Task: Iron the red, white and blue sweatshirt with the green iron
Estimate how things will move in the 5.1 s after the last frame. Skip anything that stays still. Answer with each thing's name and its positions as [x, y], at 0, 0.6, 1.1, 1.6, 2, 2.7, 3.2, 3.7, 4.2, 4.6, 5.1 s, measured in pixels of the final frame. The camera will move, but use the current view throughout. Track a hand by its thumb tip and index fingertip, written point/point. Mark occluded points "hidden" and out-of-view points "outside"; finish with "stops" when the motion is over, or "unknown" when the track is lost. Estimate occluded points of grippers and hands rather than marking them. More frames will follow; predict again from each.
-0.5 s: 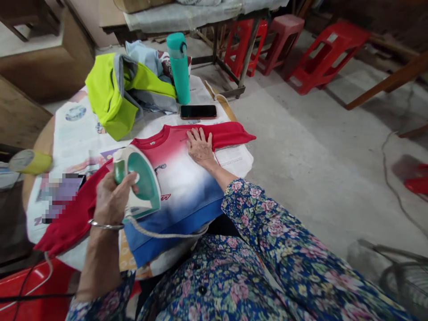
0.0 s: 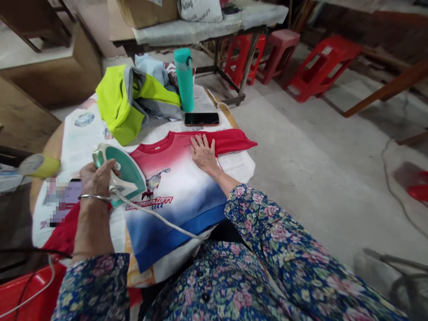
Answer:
green and white iron: [156, 184] [171, 180] [179, 226] [174, 198] [195, 214] [185, 182] [185, 181] [187, 178] [208, 181] [203, 169] [196, 167]
red, white and blue sweatshirt: [163, 190] [163, 190] [163, 190] [163, 190] [163, 190] [163, 190] [163, 190] [163, 195] [160, 204] stops
right hand: [192, 150]/[189, 139] [191, 150]/[187, 140] [192, 149]/[188, 138] [196, 147]/[189, 142] [196, 144]/[190, 140] [197, 148]/[191, 141] [197, 148]/[191, 141] [177, 178]/[165, 151] [202, 180]/[195, 154] [195, 170]/[183, 152] [179, 167]/[176, 161]

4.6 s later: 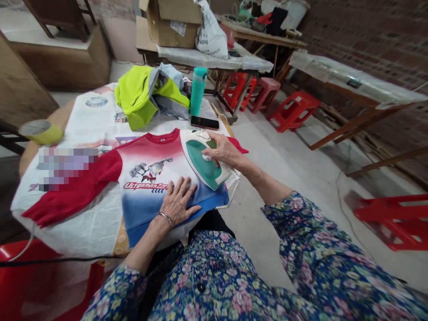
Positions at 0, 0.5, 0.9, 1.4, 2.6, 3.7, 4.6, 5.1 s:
green and white iron: [204, 159] [197, 159] [190, 149] [214, 185] [192, 202] [210, 148] [217, 164] [204, 185]
left hand: [197, 204]/[197, 185] [206, 218]/[213, 198] [203, 214]/[208, 196] [182, 218]/[185, 206] [136, 215]/[141, 204] [158, 195]/[150, 182] [157, 198]/[147, 184] [154, 197]/[144, 184]
right hand: [201, 153]/[192, 138] [185, 152]/[182, 148] [179, 138]/[177, 135] [207, 185]/[198, 170] [188, 204]/[171, 191] [201, 139]/[199, 132] [210, 154]/[209, 146] [195, 180]/[191, 165]

